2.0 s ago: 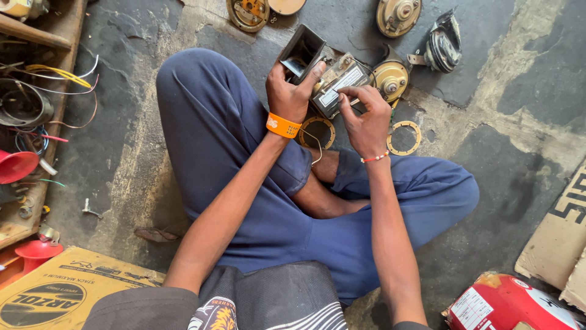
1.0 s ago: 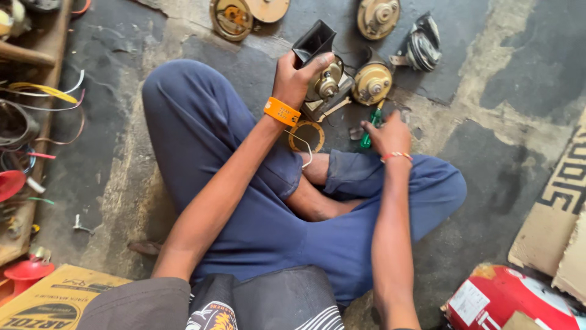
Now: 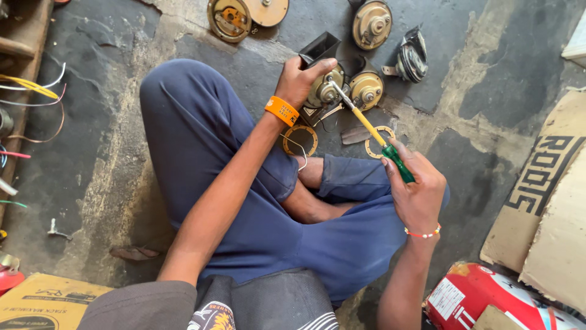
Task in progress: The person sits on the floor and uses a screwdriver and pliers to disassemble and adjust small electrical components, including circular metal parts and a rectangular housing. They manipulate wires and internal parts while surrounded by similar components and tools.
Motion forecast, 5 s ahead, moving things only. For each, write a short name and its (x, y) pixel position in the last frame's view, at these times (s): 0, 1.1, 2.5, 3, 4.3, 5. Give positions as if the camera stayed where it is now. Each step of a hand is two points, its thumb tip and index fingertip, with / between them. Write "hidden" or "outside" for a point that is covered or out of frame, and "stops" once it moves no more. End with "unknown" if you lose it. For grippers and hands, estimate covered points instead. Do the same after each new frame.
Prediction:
black trumpet horn with metal body: (323, 70) (332, 71) (332, 77) (289, 65) (287, 62) (290, 60)
green-handled yellow screwdriver: (373, 131) (375, 137) (358, 163) (390, 104) stops
left hand: (330, 62)/(328, 73) (343, 73)/(333, 70) (346, 84)/(334, 73) (293, 56)/(292, 60) (296, 59)/(294, 60) (300, 61)/(296, 62)
right hand: (385, 159)/(394, 138) (390, 168)/(388, 144) (377, 184)/(359, 172) (379, 123)/(394, 117) (329, 98)/(329, 94) (330, 98)/(331, 95)

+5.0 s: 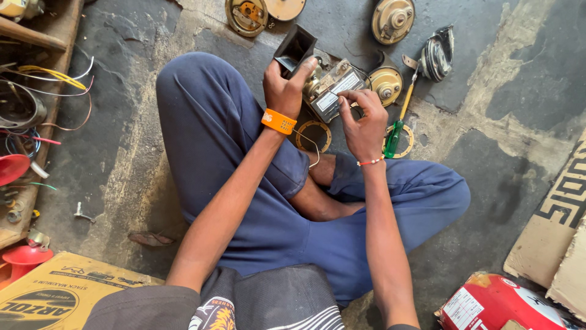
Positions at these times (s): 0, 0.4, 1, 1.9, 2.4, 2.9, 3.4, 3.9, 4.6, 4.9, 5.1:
black trumpet horn with metal body: (301, 59) (305, 60) (306, 60) (307, 60) (310, 59) (335, 71) (334, 76) (333, 75) (348, 71) (352, 75) (352, 75)
green-handled yellow screwdriver: (403, 112) (403, 112) (403, 112) (403, 112) (403, 112) (410, 113) (390, 142) (376, 137) (388, 136) (389, 138) (385, 144)
left hand: (311, 59)/(308, 60) (318, 64)/(310, 61) (319, 65)/(311, 62) (320, 65)/(311, 62) (317, 58)/(319, 47) (341, 59)/(338, 71) (341, 63)/(339, 75) (340, 63)/(340, 75) (356, 68)/(342, 76) (363, 77)/(344, 80) (363, 77)/(345, 78)
right hand: (342, 99)/(343, 96) (342, 99)/(342, 96) (342, 99)/(342, 95) (341, 99)/(342, 96) (403, 118)/(409, 115) (401, 129)/(405, 123) (399, 166)/(406, 144) (389, 163)/(395, 142) (427, 175)/(401, 139) (427, 182)/(406, 149) (409, 180)/(398, 151)

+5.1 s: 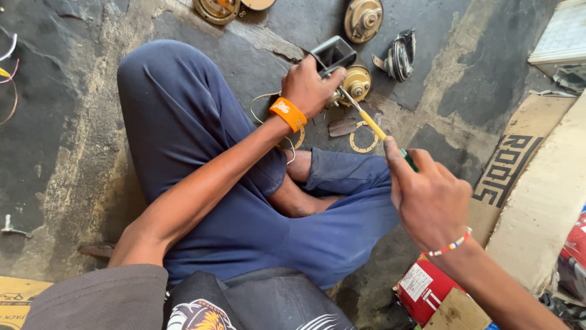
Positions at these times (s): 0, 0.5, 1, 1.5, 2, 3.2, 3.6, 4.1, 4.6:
black trumpet horn with metal body: (331, 68) (334, 68) (339, 73) (284, 50) stops
green-handled yellow screwdriver: (379, 132) (374, 142) (372, 158) (386, 105) hidden (368, 109) stops
left hand: (343, 70)/(324, 71) (345, 78)/(327, 72) (346, 82)/(325, 72) (291, 39)/(290, 45) (295, 48)/(284, 47) stops
right hand: (394, 167)/(385, 140) (386, 175)/(384, 147) (387, 176)/(372, 159) (381, 124)/(391, 119) (336, 116)/(344, 110) (322, 98)/(323, 93) stops

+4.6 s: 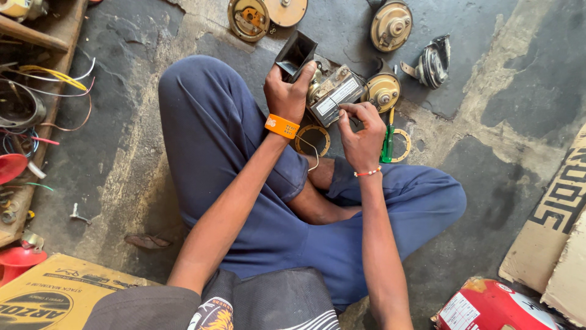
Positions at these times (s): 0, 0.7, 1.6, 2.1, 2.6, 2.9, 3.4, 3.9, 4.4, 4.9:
black trumpet horn with metal body: (301, 64) (301, 64) (303, 64) (326, 65) (344, 72) (344, 75) (346, 76) (344, 77) (355, 75) (358, 79)
green-handled yellow screwdriver: (391, 121) (391, 121) (391, 121) (391, 121) (404, 116) (432, 133) (390, 145) (386, 145) (405, 146) (400, 153)
left hand: (313, 63)/(304, 63) (313, 62)/(305, 62) (314, 62)/(305, 63) (332, 59)/(329, 60) (352, 65)/(349, 70) (352, 65)/(348, 70) (352, 66)/(352, 71) (354, 68)/(352, 74) (364, 80)/(356, 74) (365, 87)/(353, 77)
right hand: (341, 112)/(342, 108) (340, 113)/(340, 108) (339, 114)/(340, 110) (391, 140)/(405, 133) (394, 134)/(397, 136) (431, 163)/(430, 151) (403, 173)/(412, 147) (397, 175)/(406, 151) (432, 185)/(416, 155) (413, 189)/(408, 161)

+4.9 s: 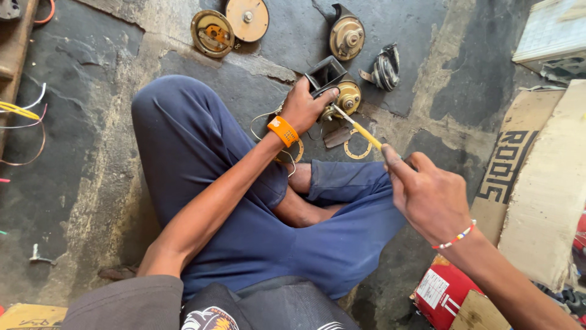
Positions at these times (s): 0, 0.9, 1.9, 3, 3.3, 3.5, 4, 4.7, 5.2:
black trumpet horn with metal body: (326, 85) (329, 90) (276, 67) (273, 71) (273, 71) (273, 71) (273, 71) (274, 68) (310, 82)
green-handled yellow screwdriver: (375, 142) (370, 160) (375, 109) (375, 109) (375, 109) (375, 109) (375, 109) (375, 109) (375, 114)
left hand: (334, 92)/(321, 85) (337, 97)/(318, 95) (286, 66)/(279, 67) (282, 67)/(277, 69) (282, 67)/(277, 69) (283, 67)/(277, 68) (284, 67)/(277, 69) (285, 67)/(281, 65) (317, 78)/(319, 80)
right hand: (390, 173)/(382, 148) (387, 175)/(369, 162) (341, 122)/(348, 117) (307, 108)/(307, 103) (307, 108)/(306, 102) (307, 109)/(305, 102) (307, 108)/(306, 101) (345, 113)/(346, 113) (365, 130)/(370, 133)

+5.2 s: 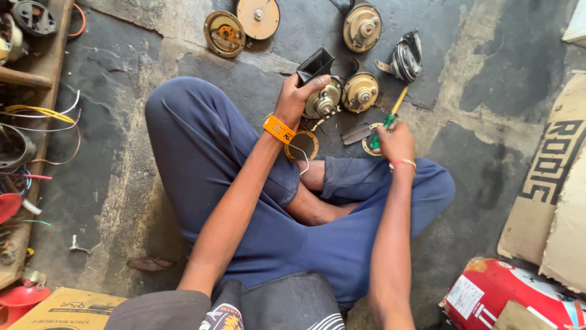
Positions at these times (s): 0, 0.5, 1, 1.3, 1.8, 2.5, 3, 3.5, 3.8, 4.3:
black trumpet horn with metal body: (319, 82) (317, 84) (316, 84) (323, 84) (335, 89) (338, 86) (337, 89) (335, 86) stops
green-handled yellow screwdriver: (393, 113) (367, 145) (355, 149) (358, 157) (367, 168) (357, 162) (364, 169) (356, 167) (353, 166) (359, 161)
left hand: (326, 79)/(329, 80) (322, 76)/(324, 79) (324, 78)/(325, 82) (332, 89)/(333, 82) (344, 101)/(337, 77) (345, 98)/(337, 83) (346, 100)/(338, 81) (343, 98)/(339, 85) stops
right hand: (383, 128)/(389, 132) (379, 172)/(379, 156) (366, 174)/(368, 159) (379, 180)/(364, 172) (388, 186)/(368, 170) (363, 189)/(368, 167) (391, 196)/(375, 174) (372, 191)/(364, 171) (360, 192)/(365, 166) (386, 199)/(371, 167)

